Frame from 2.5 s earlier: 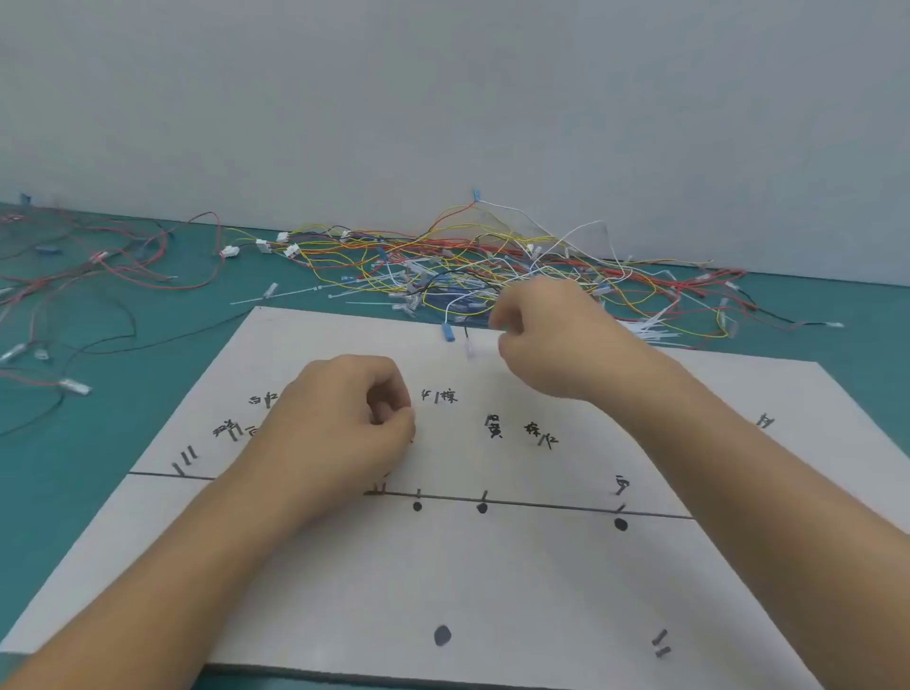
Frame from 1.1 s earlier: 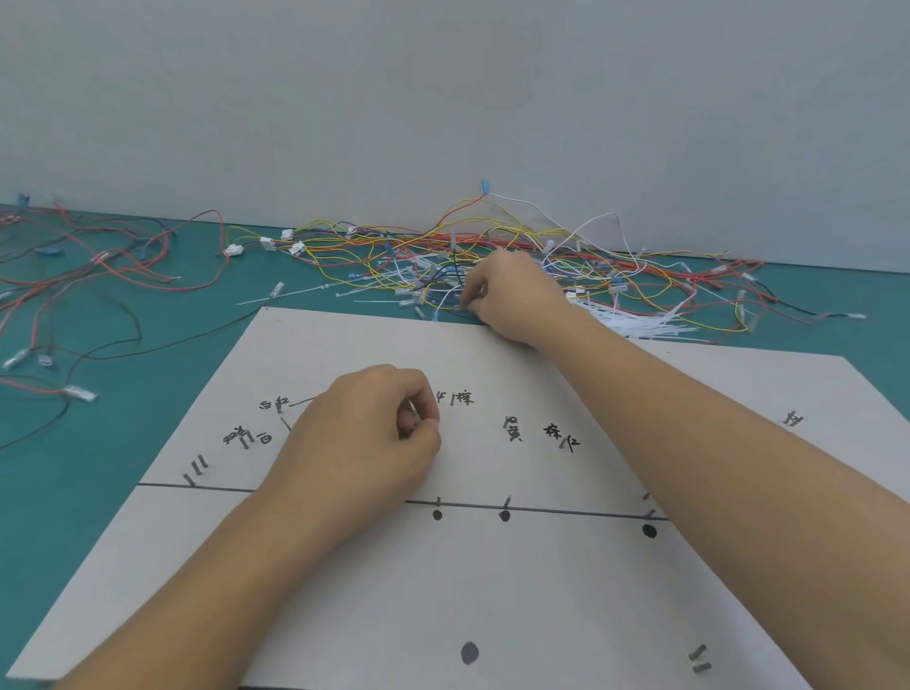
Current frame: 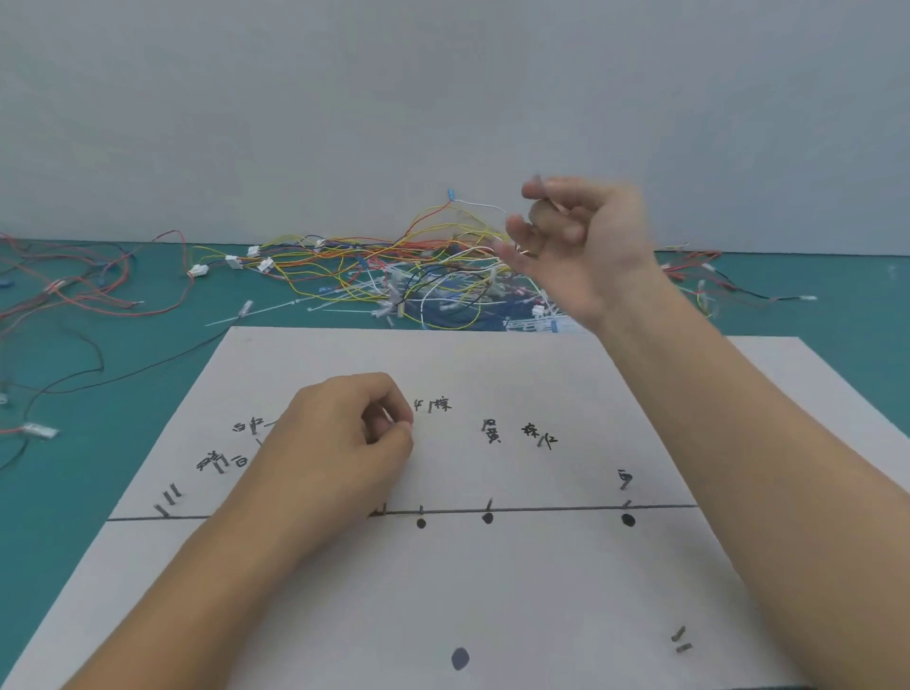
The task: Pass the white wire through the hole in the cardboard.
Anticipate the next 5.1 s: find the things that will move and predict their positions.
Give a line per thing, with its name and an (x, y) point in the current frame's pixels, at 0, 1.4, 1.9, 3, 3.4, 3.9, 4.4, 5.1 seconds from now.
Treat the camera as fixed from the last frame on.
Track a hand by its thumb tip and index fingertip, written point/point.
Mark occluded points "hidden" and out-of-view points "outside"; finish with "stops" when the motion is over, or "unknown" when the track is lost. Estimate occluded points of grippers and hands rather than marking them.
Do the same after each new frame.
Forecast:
blue double wire with white connector: hidden hidden hidden (650, 272) (692, 273) (658, 327) (687, 320) (619, 264)
white cable tie: hidden (491, 510) (482, 503) (479, 554) (576, 399) hidden hidden hidden
left hand: (396, 425)/(412, 427) (454, 427)/(459, 385) (466, 495)/(486, 437) (505, 434)/(504, 435) (518, 393)/(529, 390) (493, 319)/(489, 316) (470, 259)/(412, 329) (449, 304)/(442, 308)
right hand: (540, 193)/(530, 190) (587, 310)/(570, 312) (629, 284)/(607, 285) (617, 245)/(632, 247) (644, 213)/(643, 200) (594, 344)/(584, 294) (663, 317)/(675, 285) (565, 318)/(546, 318)

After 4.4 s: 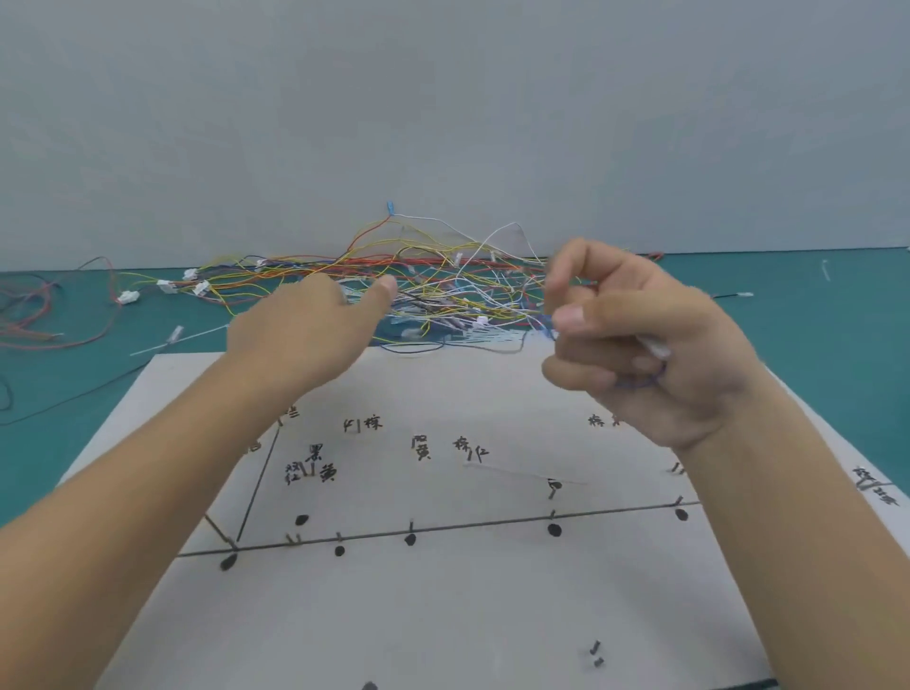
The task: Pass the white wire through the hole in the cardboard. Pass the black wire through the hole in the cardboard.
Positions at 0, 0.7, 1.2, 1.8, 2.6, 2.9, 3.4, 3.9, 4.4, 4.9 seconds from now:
black wire with clear terminals: hidden hidden hidden (355, 324) (354, 153) (346, 225) (343, 503) (314, 562) (256, 584) (268, 595)
blue double wire with white connector: (549, 330) (544, 271) (565, 254) (567, 263) stops
left hand: (392, 274)/(339, 347) (387, 318)/(381, 323) (370, 300)/(370, 308) (388, 270)/(403, 279) (347, 172)/(341, 172) (335, 246)/(325, 258) (351, 526)/(367, 519) (290, 650)/(337, 632) (238, 677)/(250, 612) (257, 662)/(259, 615)
right hand: (557, 325)/(563, 293) (504, 327)/(486, 327) (523, 289)/(517, 294) (445, 313)/(445, 321) (446, 304)/(445, 308) (448, 306)/(426, 283) (387, 397)/(403, 399) (347, 438)/(332, 419) (314, 448)/(326, 431) (342, 431)/(308, 452)

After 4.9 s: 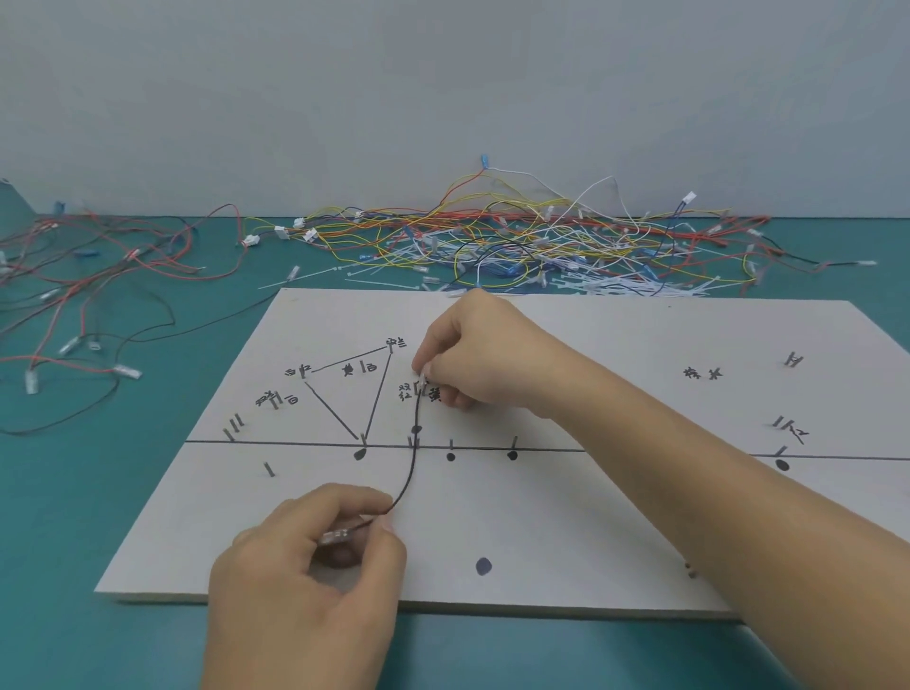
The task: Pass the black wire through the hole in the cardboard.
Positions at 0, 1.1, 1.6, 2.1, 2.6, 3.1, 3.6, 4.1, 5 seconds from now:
black wire with clear terminals: (412, 469) (396, 481) (398, 476) stops
blue double wire with white connector: (677, 215) (677, 215) (677, 215) (677, 215) (677, 215) (677, 215) (666, 226) (657, 235) (627, 146)
left hand: (398, 525)/(403, 486) (407, 328)/(411, 342) (381, 337)/(393, 340) (386, 336)/(397, 345) (385, 331)/(395, 338) (386, 330)/(396, 338) (386, 330)/(395, 341) (385, 331)/(396, 341) (377, 313)/(388, 316)
right hand: (448, 360)/(420, 374) (439, 376)/(396, 382) unknown

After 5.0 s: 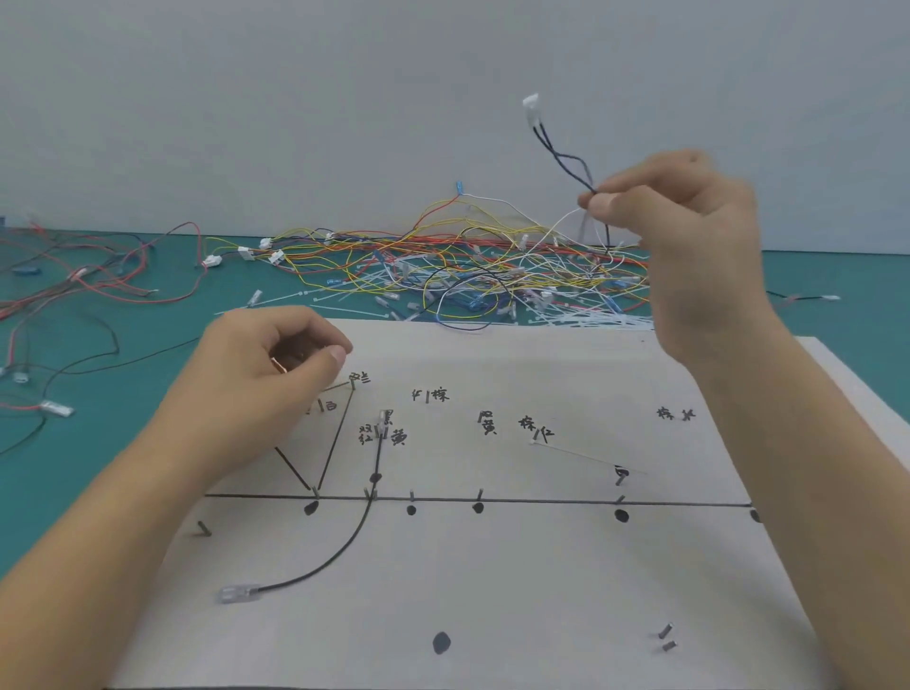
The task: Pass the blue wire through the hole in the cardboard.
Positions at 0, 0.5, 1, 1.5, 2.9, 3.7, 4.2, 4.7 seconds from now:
blue double wire with white connector: (594, 192) (551, 362) (408, 458) (374, 485) (366, 506) (303, 486) (300, 487) (294, 484)
left hand: (336, 349)/(348, 353) (334, 343)/(342, 337) (367, 345)/(387, 351) (401, 370)/(408, 370) (389, 546)/(394, 550) (278, 508)/(296, 470) (265, 510)/(300, 499) (274, 514)/(295, 504)
right hand: (595, 200)/(597, 193) (551, 263)/(546, 262) (395, 394)/(388, 405) (390, 461)/(392, 470) (400, 348)/(395, 349) (360, 364)/(366, 363) stops

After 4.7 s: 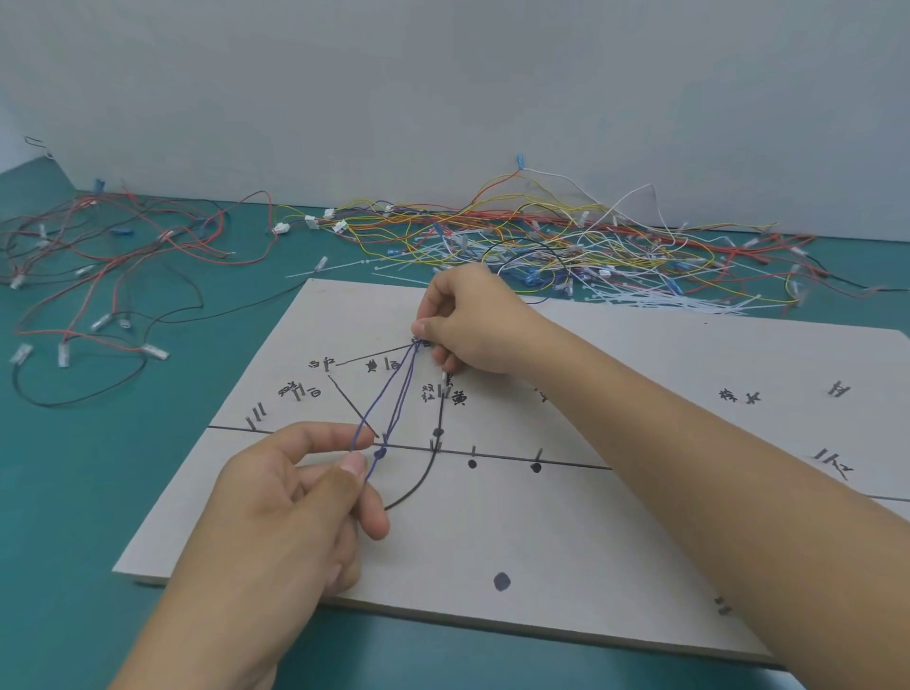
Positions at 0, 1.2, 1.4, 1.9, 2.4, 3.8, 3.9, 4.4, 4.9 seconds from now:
blue double wire with white connector: (377, 424) (387, 439) (389, 444) (383, 446) (379, 440) (373, 446) stops
left hand: (351, 454)/(370, 446) (349, 487)/(380, 483) (356, 495)/(383, 488) (275, 471)/(274, 464) (278, 382)/(295, 369) (286, 385)/(313, 373) (278, 379)/(317, 357) (290, 381)/(307, 375) (284, 374)/(309, 352)
right hand: (420, 326)/(428, 329) (397, 419)/(379, 362) (391, 409)/(377, 358) (382, 412)/(378, 358) (383, 410)/(377, 358) (383, 409)/(375, 358) (383, 409)/(375, 358) (384, 411)/(375, 358) (374, 405)/(369, 355)

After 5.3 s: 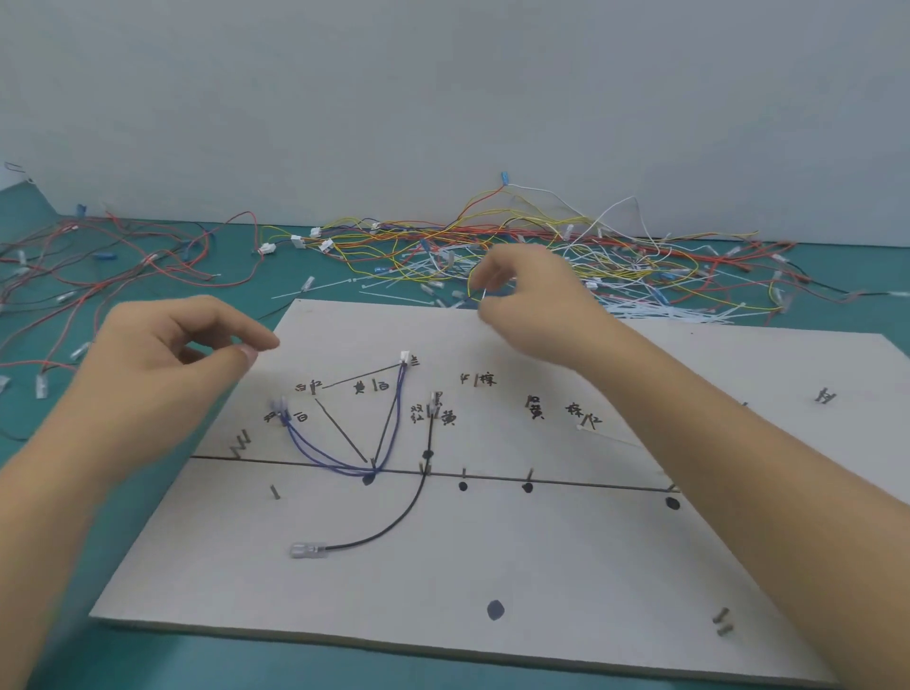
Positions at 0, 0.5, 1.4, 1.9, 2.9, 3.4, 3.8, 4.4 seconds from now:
left hand: (247, 346)/(268, 329) (368, 313)/(385, 317) (353, 329)/(371, 335) (367, 345)/(386, 351) (374, 352)/(391, 358) (376, 353)/(397, 350) (376, 355)/(392, 358) (374, 355)/(391, 360)
right hand: (490, 303)/(469, 288) (578, 311)/(550, 305) (530, 271)/(503, 241) (498, 272)/(488, 275) (461, 292)/(476, 289) (555, 264)/(527, 258) (560, 270)/(528, 267) (543, 283)/(520, 289)

